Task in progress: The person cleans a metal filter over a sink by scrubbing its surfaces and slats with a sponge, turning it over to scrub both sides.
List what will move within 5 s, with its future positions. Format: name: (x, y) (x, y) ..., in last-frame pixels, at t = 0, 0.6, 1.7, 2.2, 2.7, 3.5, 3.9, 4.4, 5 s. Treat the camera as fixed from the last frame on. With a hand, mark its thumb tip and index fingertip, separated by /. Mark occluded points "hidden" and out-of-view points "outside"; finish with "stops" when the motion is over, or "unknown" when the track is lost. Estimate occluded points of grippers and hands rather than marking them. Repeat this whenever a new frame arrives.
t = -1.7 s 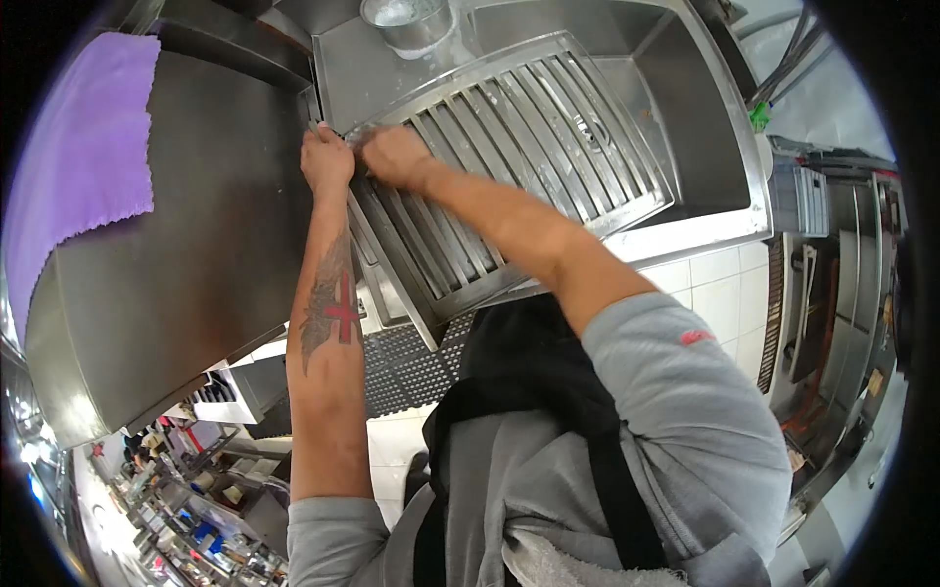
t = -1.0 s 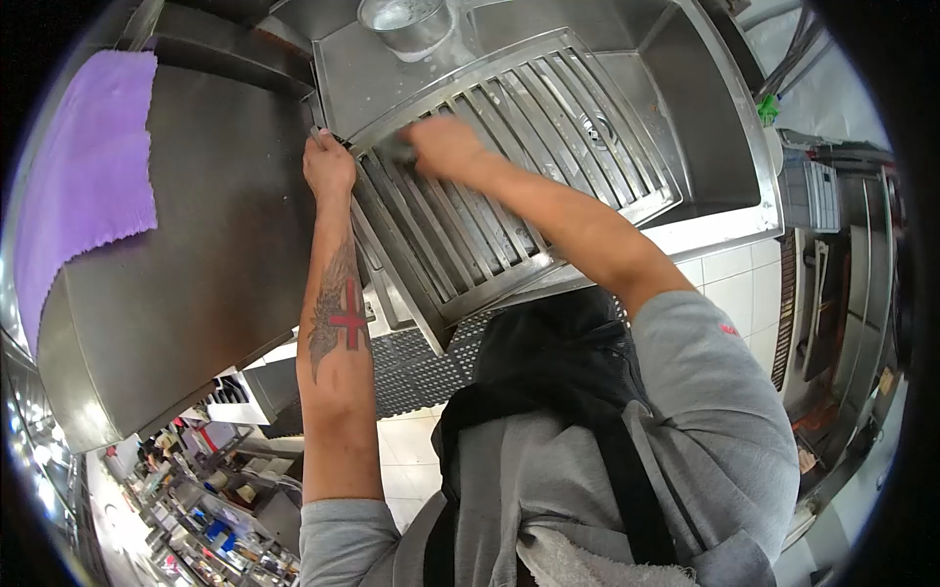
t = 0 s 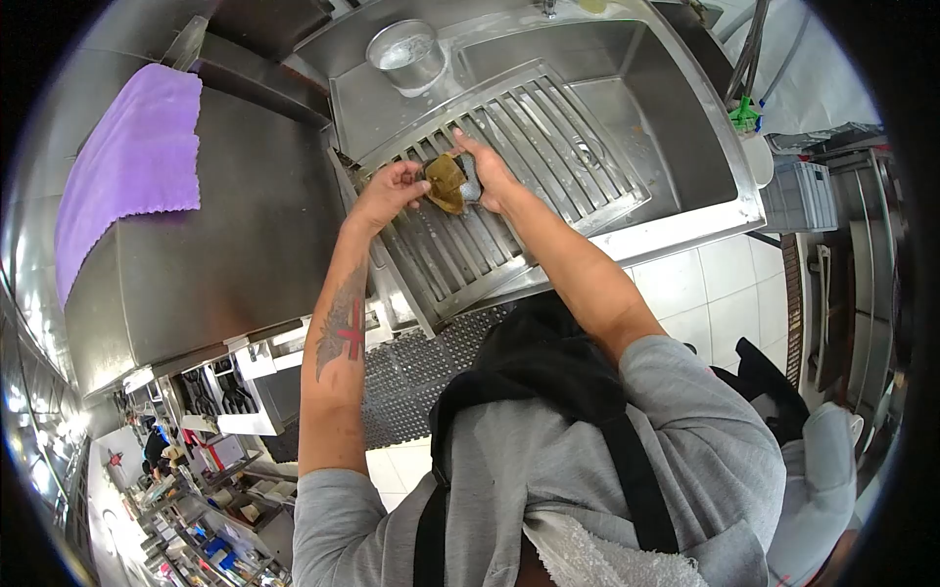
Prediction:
sponge with dark scouring pad: (449, 181) (456, 197) (429, 127) (465, 157) (442, 122) (486, 163) (404, 149) (390, 150) (401, 137)
left hand: (426, 177)/(426, 163) (441, 185)/(437, 165) (359, 168)/(331, 164) (358, 169)/(336, 163) (358, 165)/(330, 157) (352, 165)/(335, 162) (350, 165)/(335, 163) (350, 162)/(333, 158) (351, 162)/(331, 156)
right hand: (456, 131)/(448, 155) (444, 162)/(440, 170) (430, 138)/(428, 138) (470, 164)/(460, 157) (449, 129)/(448, 126) (496, 173)/(482, 166) (404, 158)/(407, 155) (393, 158)/(393, 159) (404, 143)/(399, 132)

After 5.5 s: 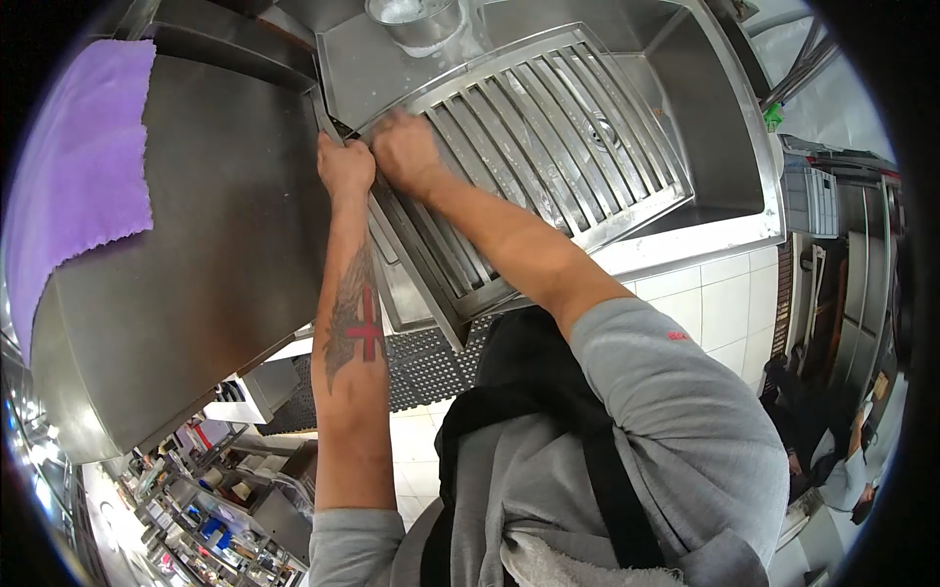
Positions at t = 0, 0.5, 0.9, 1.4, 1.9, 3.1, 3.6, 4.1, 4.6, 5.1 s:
slatted stainless steel filter: (517, 173) (518, 167) (516, 165) (522, 164) (515, 169) (514, 179) (517, 182) (531, 180) (533, 192) (600, 222)
sponge with dark scouring pad: (382, 129) (397, 119) (391, 121) (392, 130) (506, 68) (624, 102) (539, 287) (655, 238) (679, 319) (751, 351)
left hand: (350, 138)/(323, 133) (349, 137)/(325, 125) (345, 139)/(322, 131) (347, 131)/(325, 125) (347, 141)/(324, 133) (346, 132)/(315, 132) (347, 136)/(322, 135) (380, 204)/(343, 183) (371, 244)/(352, 230) (468, 180)/(438, 204)
right hand: (388, 138)/(390, 127) (385, 130)/(392, 123) (385, 136)/(389, 131) (392, 157)/(396, 151) (502, 75)/(501, 67) (624, 110)/(623, 87) (558, 317)/(532, 288) (656, 251)/(650, 231) (668, 333)/(670, 304) (752, 353)/(757, 344)

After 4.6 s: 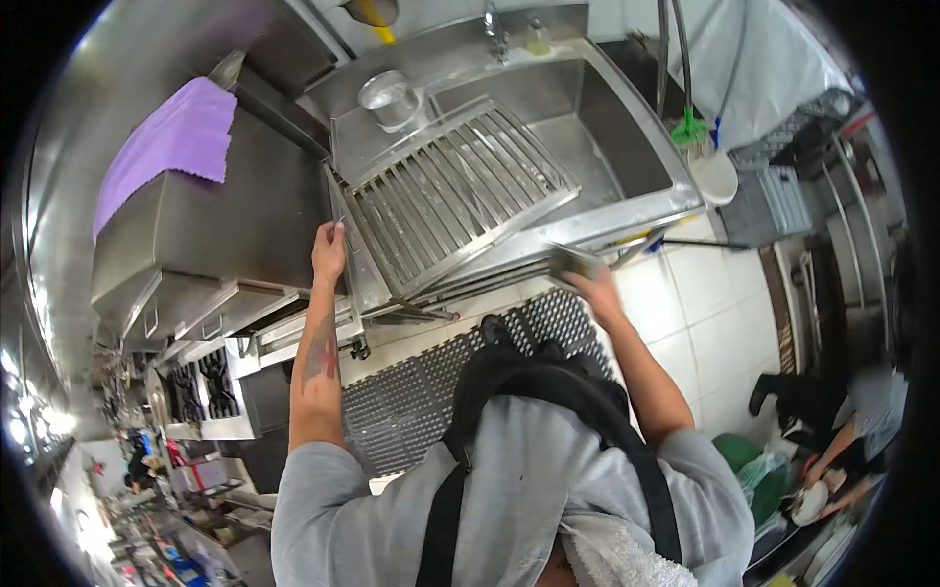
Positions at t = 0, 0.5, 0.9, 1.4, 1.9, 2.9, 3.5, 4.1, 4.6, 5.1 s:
slatted stainless steel filter: (448, 198) (457, 179) (487, 153) (524, 121) (525, 134) (508, 41) (308, 144) (312, 102) (305, 111) (305, 133)
sponge with dark scouring pad: (574, 266) (694, 309) (713, 265) (721, 205) (727, 213) (661, 160) (500, 142) (381, 102) (396, 123) (388, 96)
left hand: (339, 223)/(333, 224) (375, 160)/(362, 174) (481, 100)/(462, 101) (491, 85)/(471, 83) (486, 98)/(465, 102) outside (266, 85)/(226, 95) (274, 96)/(245, 96) (263, 97)/(238, 97) (267, 98)/(242, 91)
right hand: (565, 277)/(564, 257) (694, 308)/(700, 302) (711, 265)/(721, 258) (719, 202)/(722, 201) (725, 209)/(733, 210) (662, 154)/(664, 153) (497, 136)/(498, 119) (383, 104)/(378, 103) (403, 119)/(397, 119) (383, 94)/(383, 89)

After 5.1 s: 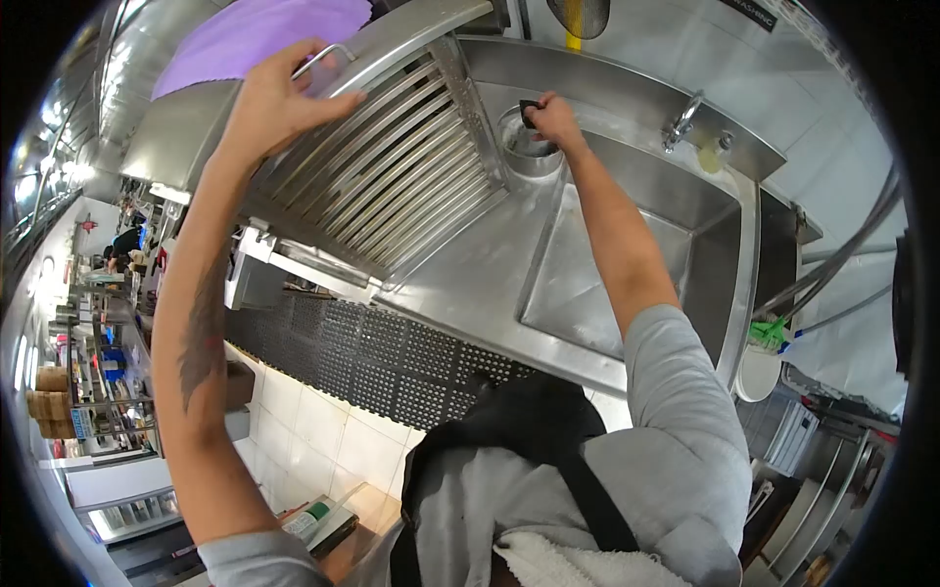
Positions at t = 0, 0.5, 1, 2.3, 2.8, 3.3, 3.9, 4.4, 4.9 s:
slatted stainless steel filter: (385, 164) (357, 210) (353, 201) (403, 230) (412, 217) (393, 227) (379, 231) (381, 229) (390, 223)
sponge with dark scouring pad: (530, 114) (420, 95) (383, 91) (526, 151) (511, 99) (417, 124) hidden hidden (338, 156)
left hand: (358, 94)/(338, 58) (355, 121)/(318, 87) (327, 119)/(305, 94) (390, 75)/(369, 84) (391, 63)/(362, 92) (390, 67)/(383, 83) (385, 58)/(373, 86) (385, 52)/(375, 76) (387, 53)/(371, 76)
right hand: (526, 110)/(530, 101) (415, 99)/(420, 76) (382, 110)/(383, 101) (523, 145)/(531, 127) (487, 112)/(492, 107) (396, 150)/(404, 147) (400, 130)/(410, 128) (385, 126)/(395, 131) (344, 178)/(352, 171)

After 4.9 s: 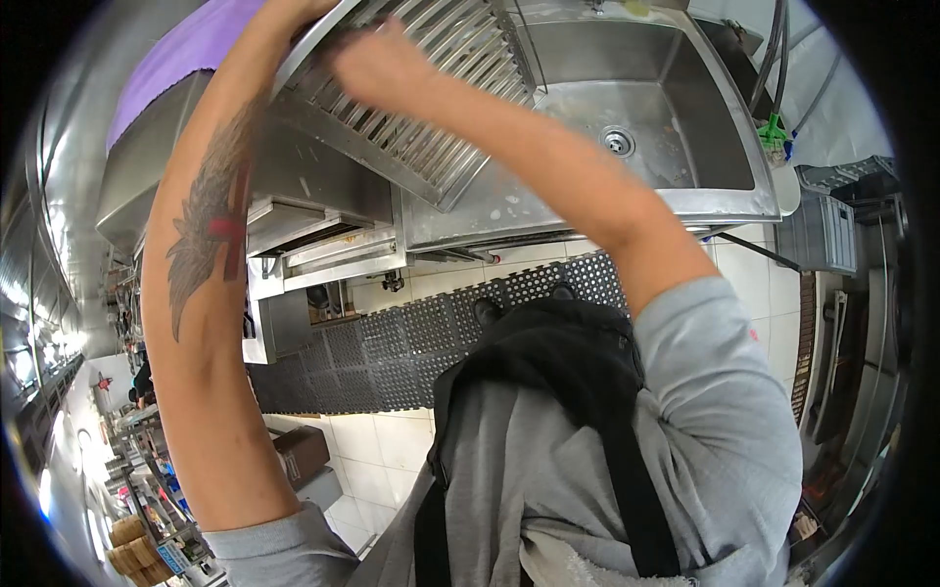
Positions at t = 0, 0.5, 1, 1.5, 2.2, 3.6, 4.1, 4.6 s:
slatted stainless steel filter: (411, 91) (434, 54) (462, 53) (459, 55) (437, 57) (453, 52) (432, 70) (419, 84)
sponge with dark scouring pad: (332, 62) outside (369, 15) outside (364, 14) outside outside (371, 16)
right hand: (346, 77)/(350, 73) outside (370, 40)/(371, 42) (362, 38)/(370, 40) (365, 46)/(354, 40) outside (400, 11)/(405, 12) (379, 42)/(386, 41)

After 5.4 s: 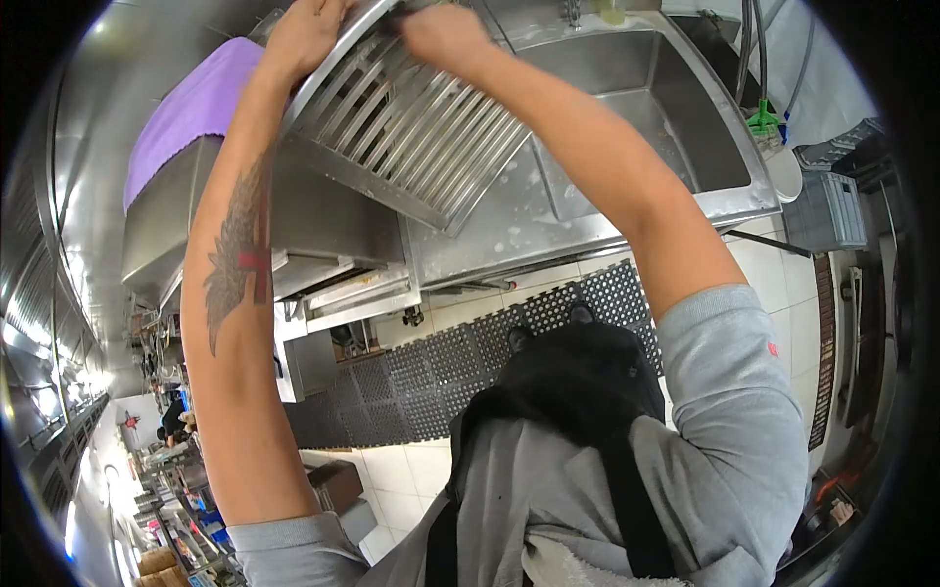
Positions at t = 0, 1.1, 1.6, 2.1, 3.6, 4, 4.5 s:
sponge with dark scouring pad: (401, 23) (475, 112) (462, 48) (408, 33) (391, 58) (424, 21) (395, 55)
left hand: outside/(339, 18) outside outside outside/(349, 7) outside stops
right hand: (407, 36)/(405, 37) (482, 115)/(482, 97) (456, 42)/(462, 42) (409, 48)/(405, 40) (391, 75)/(386, 75) (415, 38)/(411, 20) (386, 63)/(382, 57)

